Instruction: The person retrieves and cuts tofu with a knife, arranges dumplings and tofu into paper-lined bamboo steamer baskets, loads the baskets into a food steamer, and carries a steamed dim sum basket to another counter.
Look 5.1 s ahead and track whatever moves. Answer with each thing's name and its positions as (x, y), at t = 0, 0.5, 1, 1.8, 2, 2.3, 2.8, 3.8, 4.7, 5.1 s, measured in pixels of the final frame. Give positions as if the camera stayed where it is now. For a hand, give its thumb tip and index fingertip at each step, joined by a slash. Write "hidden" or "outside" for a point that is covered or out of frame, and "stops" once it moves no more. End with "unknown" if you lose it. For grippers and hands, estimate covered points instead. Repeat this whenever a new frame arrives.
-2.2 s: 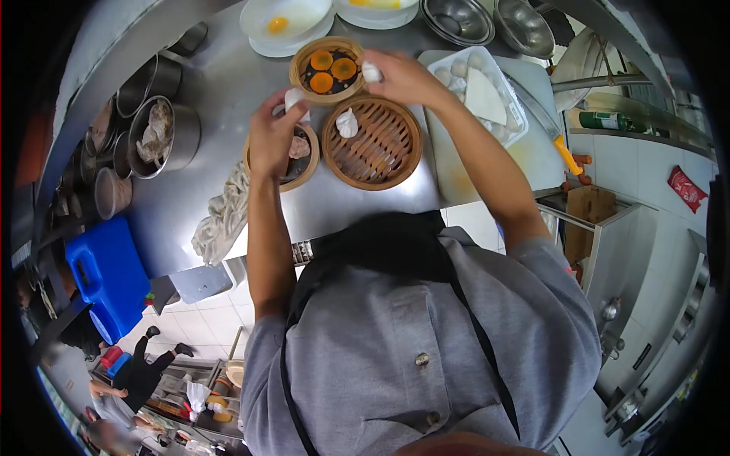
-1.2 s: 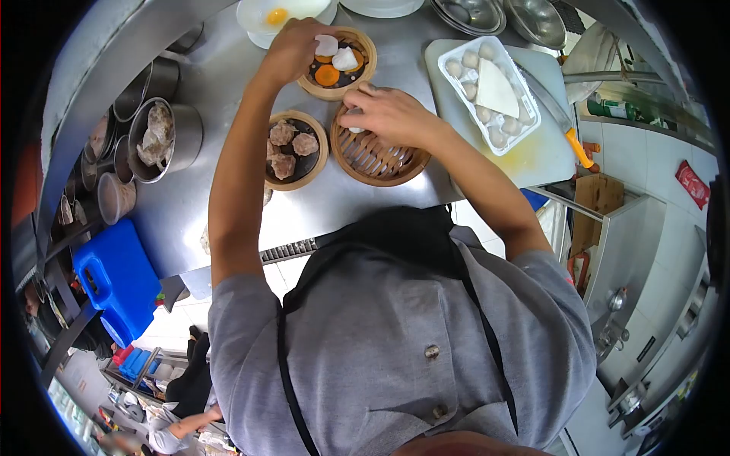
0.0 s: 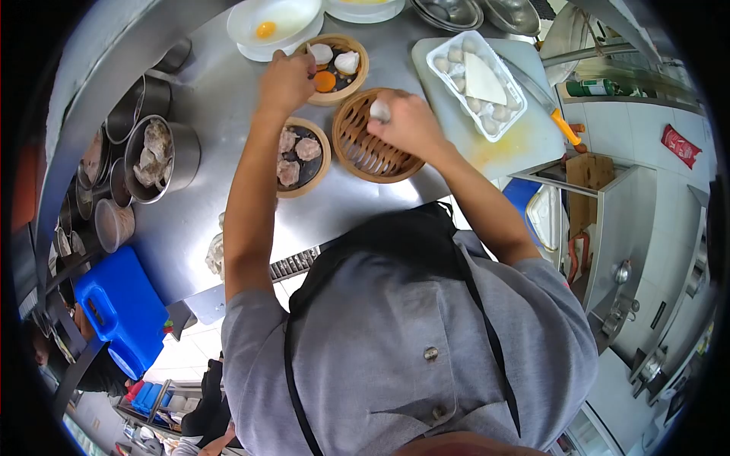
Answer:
white pleated dumpling: (380, 111) (323, 71) (330, 71) (323, 74) stops
white plastic dumpling tray: (476, 85) (476, 85) (483, 82) (477, 110) (480, 111) (479, 108) (483, 109) (490, 133) (493, 146) (499, 139)
long knife with orange handle: (544, 103) (544, 103) (544, 103) (595, 132) (592, 128) (590, 123) (619, 159) (632, 160) (618, 155) (637, 158)
folded triangular white paper liners: (482, 80) (482, 80) (484, 71) (490, 109) (490, 109) (490, 109) (490, 109) (488, 125) (485, 135) (492, 135)
left hand: (309, 74)/(314, 59) (306, 68)/(301, 60) (344, 57)/(337, 52) (474, 70)/(469, 56) (475, 68)/(471, 56) (473, 67)/(469, 56) (476, 67)/(470, 55) (475, 86)/(458, 78) (504, 92)/(497, 90) (507, 91)/(501, 80)
right hand: (372, 120)/(381, 100) (317, 75)/(336, 57) (473, 79)/(481, 80) (603, 143)/(596, 126) (605, 140)/(588, 115) (605, 131)/(585, 107) (628, 157)/(621, 148) (640, 165)/(633, 162) (611, 148)/(611, 151) (632, 167)/(631, 162)

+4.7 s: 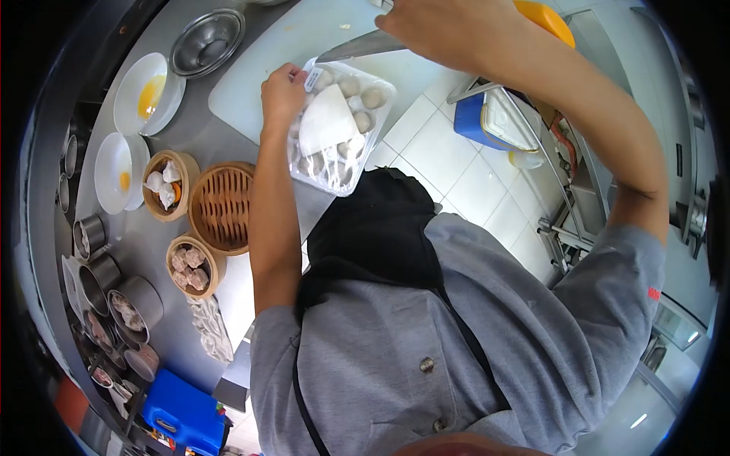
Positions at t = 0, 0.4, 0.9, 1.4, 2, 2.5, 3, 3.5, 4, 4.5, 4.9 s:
white plastic dumpling tray: (339, 128) (325, 125) (325, 122) (326, 116) (316, 125) stops
long knife with orange handle: (416, 36) (467, 7) (358, 38) stops
round perforated paper liner: hidden hidden hidden hidden (291, 92) (244, 43) (204, 161) (217, 226) (232, 220) (227, 207) (225, 204)
folded triangular white paper liners: (327, 121) (323, 123) (321, 121) (322, 106) (284, 102) (220, 118) (212, 136) stops
left hand: (307, 68)/(303, 70) (295, 71)/(283, 66) (304, 73)/(297, 73) (310, 137)/(303, 141) (275, 100)/(266, 99) (208, 139)/(206, 139) (208, 187)/(212, 176) (222, 267)/(213, 249) (252, 260)/(238, 260) (247, 255)/(219, 241) (244, 253)/(220, 239)
right hand: (433, 26)/(442, 29) (498, 23)/(498, 16) (355, 59)/(359, 52) (330, 74)/(339, 78) (303, 70)/(301, 68) (293, 21)/(286, 23) (240, 197)/(232, 170) (230, 204)/(238, 203) (240, 181)/(250, 176) (233, 168)/(245, 156) (231, 234)/(204, 233)

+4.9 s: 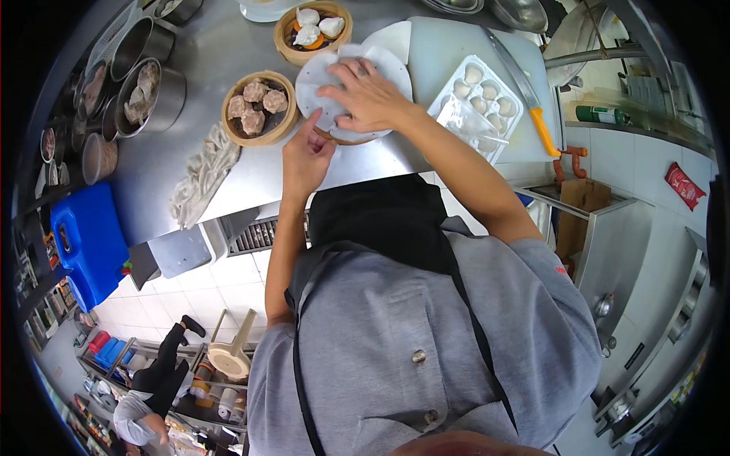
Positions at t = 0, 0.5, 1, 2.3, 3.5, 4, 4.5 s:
white plastic dumpling tray: (474, 112) (474, 112) (474, 112) (475, 129) (498, 97) (488, 101) (495, 103)
folded triangular white paper liners: (391, 40) (391, 40) (391, 40) (391, 40) hidden (502, 44) (479, 86)
left hand: (332, 140)/(323, 110) (345, 122)/(331, 119) (350, 131)/(338, 127) (442, 103)/(437, 109) (403, 40)/(396, 29) (472, 71)/(488, 60) (483, 74)/(497, 63)
right hand: (337, 116)/(319, 90) (342, 109)/(323, 95) (355, 115)/(339, 91) (498, 142)/(494, 140) (523, 71)/(533, 62) (526, 42)/(519, 35) (483, 57)/(475, 51)

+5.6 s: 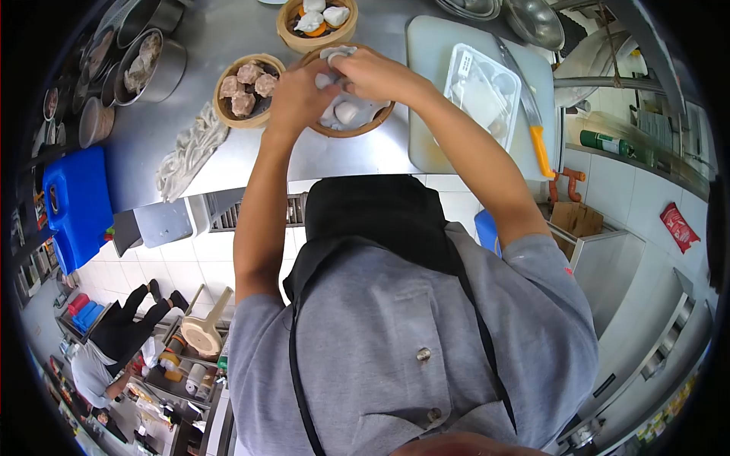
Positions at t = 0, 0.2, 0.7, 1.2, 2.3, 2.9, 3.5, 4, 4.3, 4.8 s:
white pleated dumpling: (314, 5) (314, 5) (314, 5) (314, 5) (314, 5) (314, 5) outside (615, 118) (635, 112) (634, 54)
white pleated dumpling: (336, 16) (336, 16) (336, 16) (336, 16) (336, 16) (336, 16) (355, 3) (617, 135) (636, 125) (636, 62)
white pleated dumpling: (309, 22) (309, 22) (309, 22) (309, 22) (309, 22) (309, 22) (319, 13) (610, 140) (634, 125) (635, 61)
small bamboo basket with carrot slices: (317, 21) (317, 21) (317, 21) (317, 21) (317, 21) (318, 19) (340, 13) (614, 143) (639, 129) (642, 67)
small bamboo basket of pink siu mai: (249, 90) (249, 90) (249, 90) (249, 90) (249, 90) (253, 92) (306, 102) (586, 206) (625, 159) (637, 79)
large bamboo steamer basket: (347, 91) (347, 91) (347, 91) (347, 91) (347, 91) (358, 107) (523, 185) (596, 227) (611, 198) (630, 143)
round perforated paper liner: (347, 96) (347, 96) (347, 96) (347, 96) (347, 96) (358, 105) (540, 190) (605, 230) (618, 199) (635, 143)
round white soup dumpling: (336, 59) (336, 61) (338, 60) (338, 60) (338, 60) (362, 67) (570, 174) (621, 226) (631, 194) (644, 141)
round white soup dumpling: hidden hidden (364, 64) (364, 64) (364, 64) (394, 84) (583, 205) (624, 243) (635, 207) (648, 150)
round white soup dumpling: (325, 81) (342, 84) (344, 85) (344, 85) (344, 85) (359, 106) (561, 205) (616, 237) (628, 201) (643, 143)
round white soup dumpling: hidden hidden (316, 86) (316, 86) (316, 86) (328, 91) (541, 171) (612, 219) (623, 187) (638, 133)
round white soup dumpling: (346, 112) (346, 112) (370, 104) (370, 101) (370, 101) (382, 126) (542, 219) (601, 245) (617, 211) (634, 151)
round white soup dumpling: hidden hidden hidden (337, 113) (340, 117) (342, 136) (505, 205) (589, 231) (605, 199) (626, 139)
left hand: (333, 85)/(329, 67) (330, 86)/(326, 72) (325, 114)/(320, 98) (345, 115)/(340, 102) (220, 62)/(224, 45) (276, 57)/(304, 31) (314, 48)/(321, 31) (602, 168)/(609, 155) (630, 141)/(633, 135) (635, 69)/(635, 66)
right hand: (351, 83)/(342, 70) (345, 81)/(342, 67) (373, 109)/(380, 99) (380, 82)/(384, 73) (388, 63)/(384, 53) (408, 96)/(411, 97) (570, 212)/(564, 206) (614, 246)/(609, 247) (626, 213)/(623, 215) (642, 155)/(639, 157)

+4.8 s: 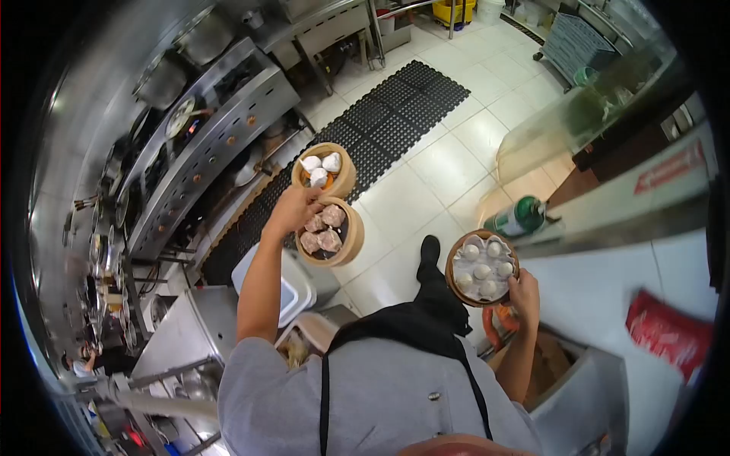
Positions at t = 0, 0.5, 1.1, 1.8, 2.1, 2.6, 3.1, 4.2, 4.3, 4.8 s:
white pleated dumpling: (332, 162) (281, 46) hidden hidden hidden hidden hidden hidden hidden hidden
small bamboo basket with carrot slices: (324, 172) (280, 49) (266, 31) (269, 14) stops
small bamboo basket of pink siu mai: (328, 231) (291, 65) (278, 35) (285, 1) (285, 1) (285, 1) (285, 1) (285, 1) (283, 3) (281, 8)
large bamboo steamer basket: (482, 269) (441, 75) (395, 8) outside outside outside outside outside stops
round perforated paper liner: (482, 269) (441, 71) (393, 5) outside outside outside outside outside stops
round white soup dumpling: (494, 250) (446, 63) (400, 1) outside outside outside outside outside stops
round white soup dumpling: (504, 269) (450, 60) outside outside outside outside outside outside stops
round white soup dumpling: (482, 271) (437, 68) (389, 3) outside outside outside outside outside stops
round white soup dumpling: (471, 252) (432, 71) (392, 10) outside outside outside outside outside outside outside
round white soup dumpling: (488, 288) (450, 84) (401, 9) outside outside outside outside outside stops
round white soup dumpling: (464, 279) (434, 89) (392, 19) outside outside outside outside outside outside outside
stainless steel steamer drawer: hidden hidden (322, 7) outside outside outside stops
left hand: (321, 204)/(320, 194) (281, 59)/(281, 55) (269, 30)/(265, 32) outside outside outside (296, 21)/(298, 26) (267, 46)/(264, 50) (267, 42)/(267, 47) (267, 37)/(267, 44)
right hand: (511, 274)/(512, 276) (462, 70)/(464, 74) outside/(409, 1) outside outside outside outside outside outside outside

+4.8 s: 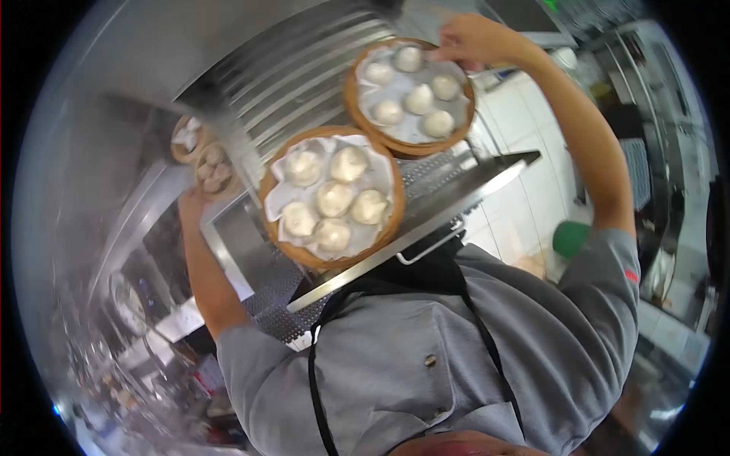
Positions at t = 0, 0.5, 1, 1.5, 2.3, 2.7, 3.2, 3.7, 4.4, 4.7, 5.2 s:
small bamboo basket with carrot slices: (190, 137) (190, 137) (190, 137) (190, 137) (184, 153) (178, 169) (237, 120) (206, 174) (232, 123) stops
small bamboo basket of pink siu mai: (216, 170) (164, 207) (217, 142) (271, 74) (256, 57) stops
left hand: (202, 178)/(205, 189) (150, 220)/(156, 227) (182, 138)/(192, 155) (177, 173)/(188, 177) (171, 163)/(169, 177) (136, 189)/(148, 201) (193, 137)/(200, 148) (174, 208)/(186, 219) (198, 152)/(206, 164) (210, 154)/(213, 166) (206, 185)/(203, 178)
right hand: (441, 52)/(454, 52) (359, 38)/(363, 35) (258, 90)/(285, 99) (302, 51)/(316, 61) (400, 102)/(378, 91) (444, 92)/(418, 77) (534, 116)/(518, 102) (506, 107)/(490, 98) (463, 148)/(466, 134) (501, 104)/(484, 90) (294, 117)/(272, 115)

